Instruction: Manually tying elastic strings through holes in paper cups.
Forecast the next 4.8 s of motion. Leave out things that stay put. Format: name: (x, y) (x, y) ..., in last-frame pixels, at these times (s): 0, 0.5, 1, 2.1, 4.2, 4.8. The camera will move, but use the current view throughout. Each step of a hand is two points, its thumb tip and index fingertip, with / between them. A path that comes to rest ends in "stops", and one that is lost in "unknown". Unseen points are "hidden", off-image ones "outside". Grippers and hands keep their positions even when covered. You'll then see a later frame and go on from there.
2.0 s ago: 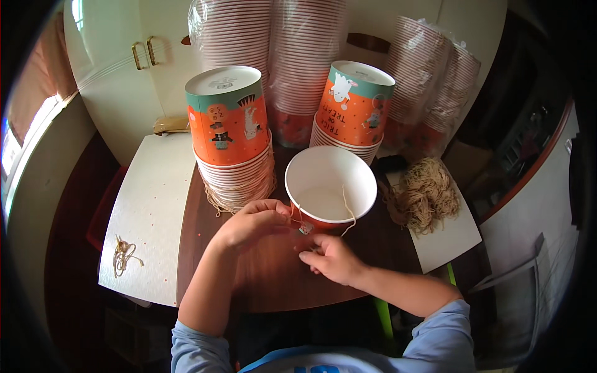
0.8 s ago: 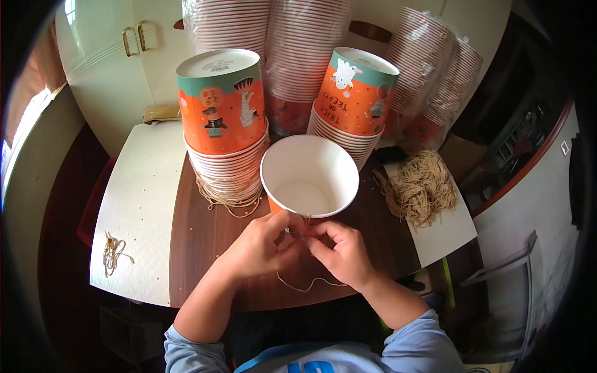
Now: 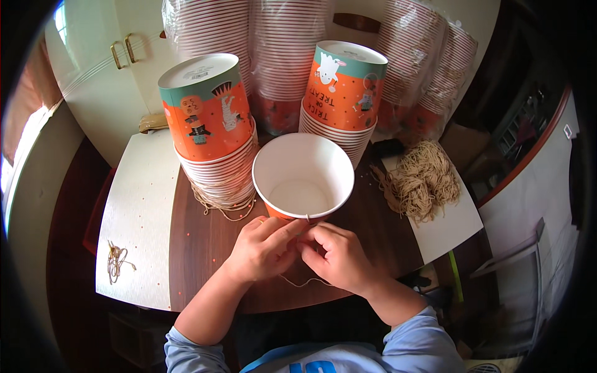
beige elastic string: (298, 284) (296, 273) (294, 272) (297, 271) (287, 265) (301, 253)
left hand: (292, 245)/(304, 220) (296, 239)/(298, 227) (295, 231)/(299, 232) (296, 232)/(294, 226) (291, 226)/(297, 229) (287, 266)/(292, 269)
right hand: (303, 246)/(305, 240) (308, 238)/(308, 233) (307, 227)/(302, 219) (311, 222)/(303, 223) (315, 231)/(310, 221) (320, 208)/(318, 203)

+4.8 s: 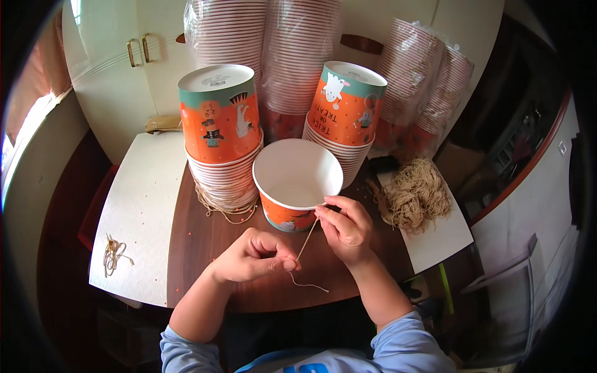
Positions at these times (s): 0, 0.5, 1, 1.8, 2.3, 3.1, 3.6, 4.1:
orange Halloween paper cup: (297, 184) (300, 183) (308, 186) (306, 188) (306, 188) (306, 188) (302, 188) (289, 221)
beige elastic string: (300, 254) (303, 252) (329, 222) (306, 247) (307, 244) (299, 246) (344, 216) (322, 260)
left hand: (288, 265)/(292, 267) (289, 273)/(297, 271) (295, 278)/(304, 276) (301, 250)/(305, 255) (292, 240)/(300, 248) (294, 253)/(298, 255) (260, 183)/(257, 177) (250, 193)/(257, 189)
right hand: (319, 214)/(318, 209) (325, 208)/(328, 203) (304, 278)/(301, 245) (296, 273)/(300, 231) (317, 242)/(315, 235) (304, 254)/(303, 243) (298, 170)/(301, 167) (310, 177)/(312, 179)

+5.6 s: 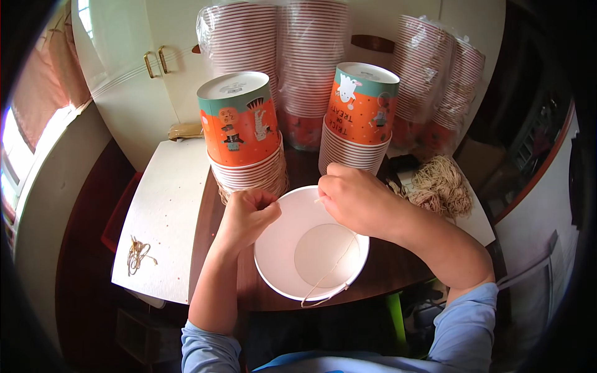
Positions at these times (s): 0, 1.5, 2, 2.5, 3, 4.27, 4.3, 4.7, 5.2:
orange Halloween paper cup: (311, 242) (342, 240) (326, 248) (330, 247) (332, 246) (337, 240) (337, 240) (346, 220) (334, 194)
beige elastic string: (326, 278) (381, 223) (375, 283) (373, 285) (367, 283) (370, 269) (370, 269) (285, 235) (306, 228)
left hand: (274, 207)/(276, 207) (295, 251)/(289, 219) (300, 199)/(308, 194) (272, 227)/(280, 222) (272, 234)/(280, 226) (270, 236)/(272, 234) (269, 236)/(272, 234) (261, 243)/(264, 243) (293, 245)/(297, 247)
right hand: (326, 197)/(331, 196) (300, 245)/(300, 242) (320, 229)/(322, 228) (304, 233)/(305, 237) (303, 229)/(303, 234) (303, 235)/(303, 231) (302, 239)/(305, 234) (317, 262)/(320, 248) (334, 230)/(334, 213)

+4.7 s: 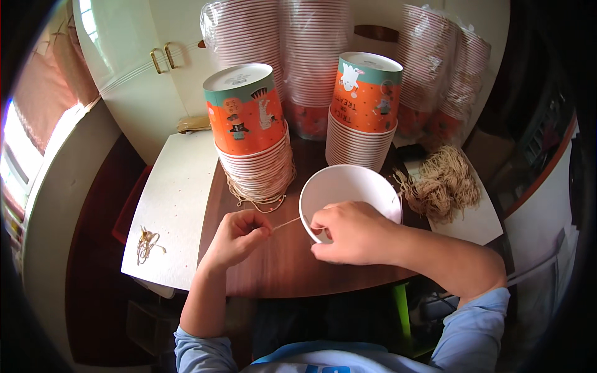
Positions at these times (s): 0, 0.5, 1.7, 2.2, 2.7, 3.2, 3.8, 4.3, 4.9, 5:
orange Halloween paper cup: (350, 207) (337, 181) (331, 187) (326, 191) (334, 190) (333, 188) (309, 177) stops
beige elastic string: (289, 222) (310, 214) (355, 176) (326, 219) (328, 206) (328, 206) (312, 209) (308, 200) stops
left hand: (267, 230)/(270, 230) (297, 231)/(301, 233) (310, 218)/(314, 208) (315, 230)/(319, 223) (315, 233)/(315, 225) (307, 230)/(312, 225) (307, 224)/(304, 218) stops
right hand: (320, 248)/(324, 235) (337, 217)/(336, 199) (341, 234)/(325, 219) (342, 211)/(340, 202) (338, 227)/(337, 224) (336, 233)/(339, 232) (321, 220)/(321, 216) (312, 220)/(306, 214) (314, 223)/(311, 219) (317, 225)/(318, 217)

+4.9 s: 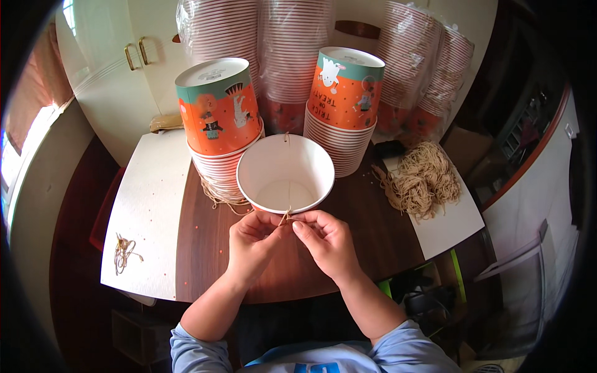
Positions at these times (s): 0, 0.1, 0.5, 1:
right hand: (295, 225)/(292, 220) (298, 226)/(299, 218) (303, 223)/(305, 216) (300, 224)/(302, 223)

